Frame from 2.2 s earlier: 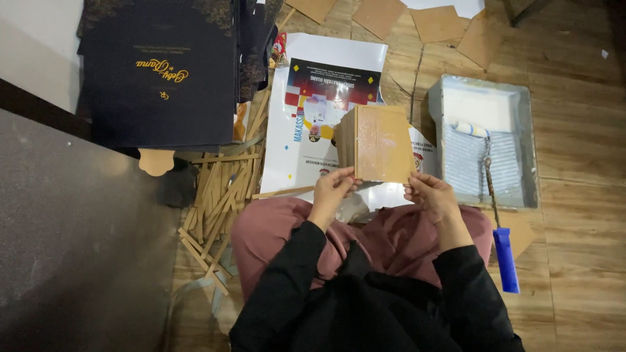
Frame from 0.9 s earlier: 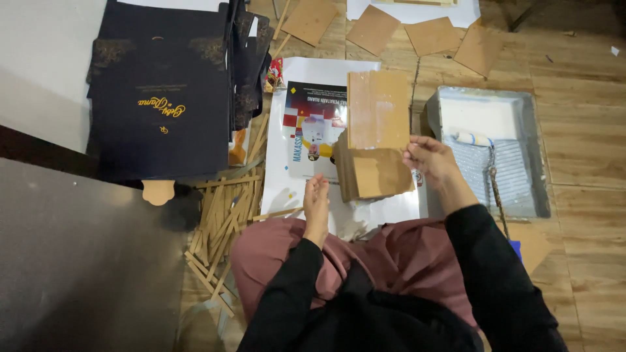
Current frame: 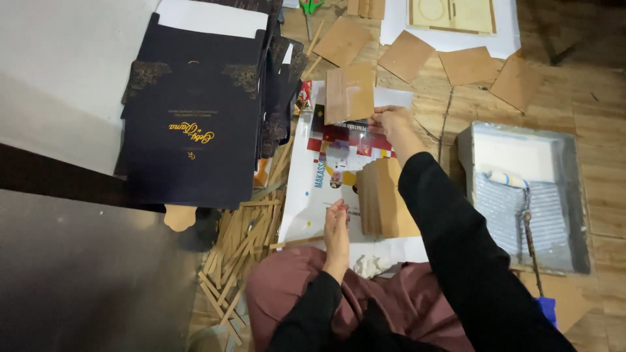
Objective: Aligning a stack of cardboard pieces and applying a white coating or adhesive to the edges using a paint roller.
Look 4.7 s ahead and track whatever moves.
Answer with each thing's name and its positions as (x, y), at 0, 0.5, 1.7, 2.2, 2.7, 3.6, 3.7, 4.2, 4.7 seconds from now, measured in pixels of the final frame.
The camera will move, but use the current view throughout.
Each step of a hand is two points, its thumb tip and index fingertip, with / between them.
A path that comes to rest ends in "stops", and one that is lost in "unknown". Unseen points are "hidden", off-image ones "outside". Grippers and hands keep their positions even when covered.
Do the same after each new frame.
glued cardboard piece with edge strip: (350, 94) (346, 107) stops
left hand: (342, 211)/(341, 202) (341, 209)/(341, 201) (355, 253)/(360, 256) (373, 286)/(367, 295) (397, 289)/(391, 290) (375, 279)/(372, 283) (376, 277)/(374, 280) (314, 197)/(320, 211) (344, 205)/(344, 205)
right hand: (373, 115)/(375, 111) (379, 126)/(379, 127) (578, 306)/(602, 293) (609, 333)/outside outside (553, 304)/(554, 289) (544, 298)/(542, 283) (514, 266)/(535, 255) (498, 260)/(501, 258)

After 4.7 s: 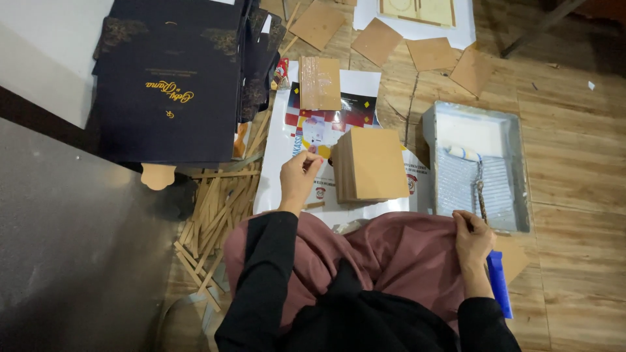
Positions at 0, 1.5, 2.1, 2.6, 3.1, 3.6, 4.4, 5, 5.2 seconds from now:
blue-handled paint roller: (481, 202) (481, 202) (481, 202) (481, 202) (481, 202) (481, 202) (481, 202) (481, 202) (489, 214)
left hand: (320, 161)/(320, 162) (326, 165)/(322, 164) (317, 168)/(313, 166) (314, 158)/(316, 160) (313, 153)/(315, 167) (322, 168)/(317, 168) (318, 162)/(321, 168) (314, 159)/(314, 176) (316, 160)/(314, 178)
right hand: (456, 214)/(458, 212) (620, 237)/(618, 230) (499, 198)/(502, 166) (386, 225)/(388, 204) (428, 209)/(432, 206) (411, 207)/(414, 206) (412, 209)/(415, 207) (496, 240)/(512, 239) (480, 241)/(497, 238)

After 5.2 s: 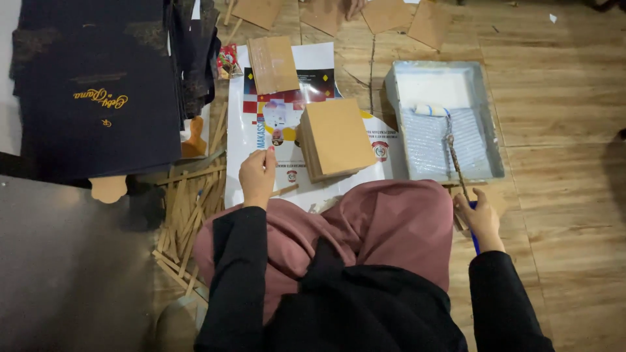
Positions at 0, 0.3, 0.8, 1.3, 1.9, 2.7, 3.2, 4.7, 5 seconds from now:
blue-handled paint roller: (459, 170) (460, 168) (461, 166) (380, 200) (335, 171) (305, 169) (321, 201) (357, 233) (359, 217)
left hand: (270, 148)/(273, 167) (272, 150)/(274, 168) (288, 160)/(289, 165) (330, 178)/(323, 189) (323, 173)/(324, 174) (322, 171)/(321, 180) (322, 170)/(319, 181) (251, 160)/(263, 154) (266, 157)/(273, 153)
right hand: (456, 197)/(473, 192) (463, 194)/(469, 193) (472, 206)/(473, 172) (437, 246)/(424, 205) (403, 213)/(389, 179) (402, 214)/(381, 176) (429, 250)/(407, 211) (461, 290)/(436, 242) (449, 263)/(427, 223)

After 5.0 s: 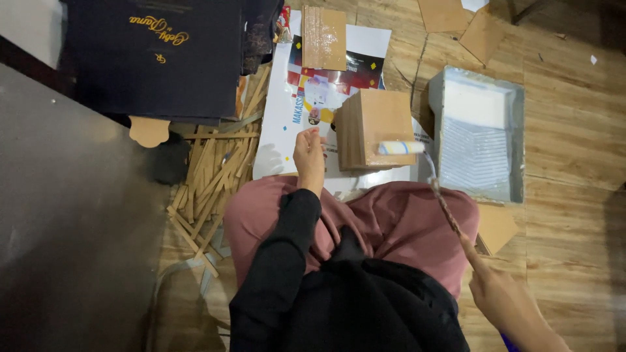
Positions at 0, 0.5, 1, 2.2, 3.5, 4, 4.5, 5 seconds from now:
blue-handled paint roller: (451, 219) (442, 168) (454, 228) (429, 191) (459, 224) (441, 170) (438, 175) (451, 234)
right hand: (477, 276)/(462, 233) (455, 213)/(448, 178) (484, 293)/(469, 246) (460, 251)/(443, 208) (493, 295)/(476, 243) (460, 218)/(448, 177) (460, 223)/(450, 184) (489, 302)/(473, 254)

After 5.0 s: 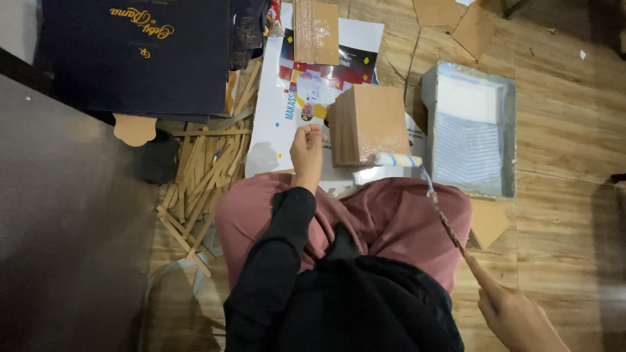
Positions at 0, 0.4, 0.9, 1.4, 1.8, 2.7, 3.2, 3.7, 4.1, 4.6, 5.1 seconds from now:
blue-handled paint roller: (449, 231) (425, 209) (436, 243) (424, 183) (451, 143) (480, 179) stops
glue-coated cardboard piece: (380, 123) (380, 123) (380, 123) (380, 123) (380, 123) (380, 123) (385, 122) (384, 124) (386, 125) (392, 119) outside
left hand: (313, 135)/(319, 131) (312, 135)/(317, 129) (312, 133)/(317, 128) (312, 136)/(315, 129) (316, 136)/(318, 132) (356, 151)/(357, 144) (355, 155)/(361, 142) (355, 156)/(361, 141) (353, 152)/(357, 142) (349, 142)/(351, 135) (332, 132)/(337, 130)
right hand: (485, 297)/(469, 249) (455, 270)/(440, 227) (475, 309)/(455, 261) (448, 236)/(432, 195) (457, 182)/(455, 146) (462, 178)/(460, 168) (419, 164)/(413, 154) (418, 164)/(415, 156) (418, 163)/(414, 161) (421, 158)/(417, 154) (470, 27)/(458, 25)

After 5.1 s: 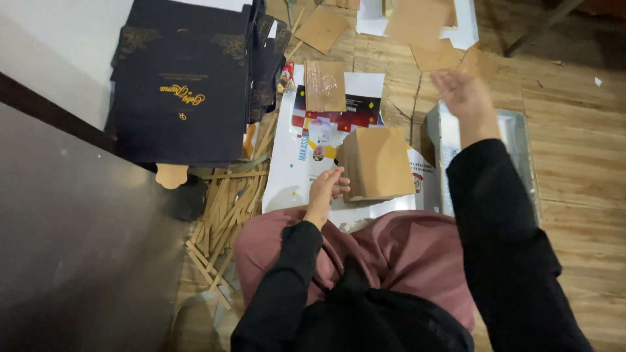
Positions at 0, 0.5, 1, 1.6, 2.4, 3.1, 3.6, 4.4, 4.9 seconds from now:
glue-coated cardboard piece: (419, 20) (377, 57) (377, 57) (377, 57) (377, 57) (377, 57) (377, 57) hidden hidden
left hand: (336, 173)/(343, 171) (339, 172)/(344, 171) (346, 178)/(348, 174) (345, 177)/(341, 179) (367, 199)/(364, 178) (365, 197)/(361, 177) (317, 177)/(313, 161) (222, 201)/(220, 204) (281, 182)/(285, 166)
right hand: (457, 76)/(448, 74) (426, 166)/(416, 160) (443, 196)/(436, 188) (449, 191)/(437, 181) (418, 195)/(415, 186) (412, 195)/(415, 190) (428, 201)/(433, 190) (423, 214)/(424, 204) (385, 219)/(378, 210)

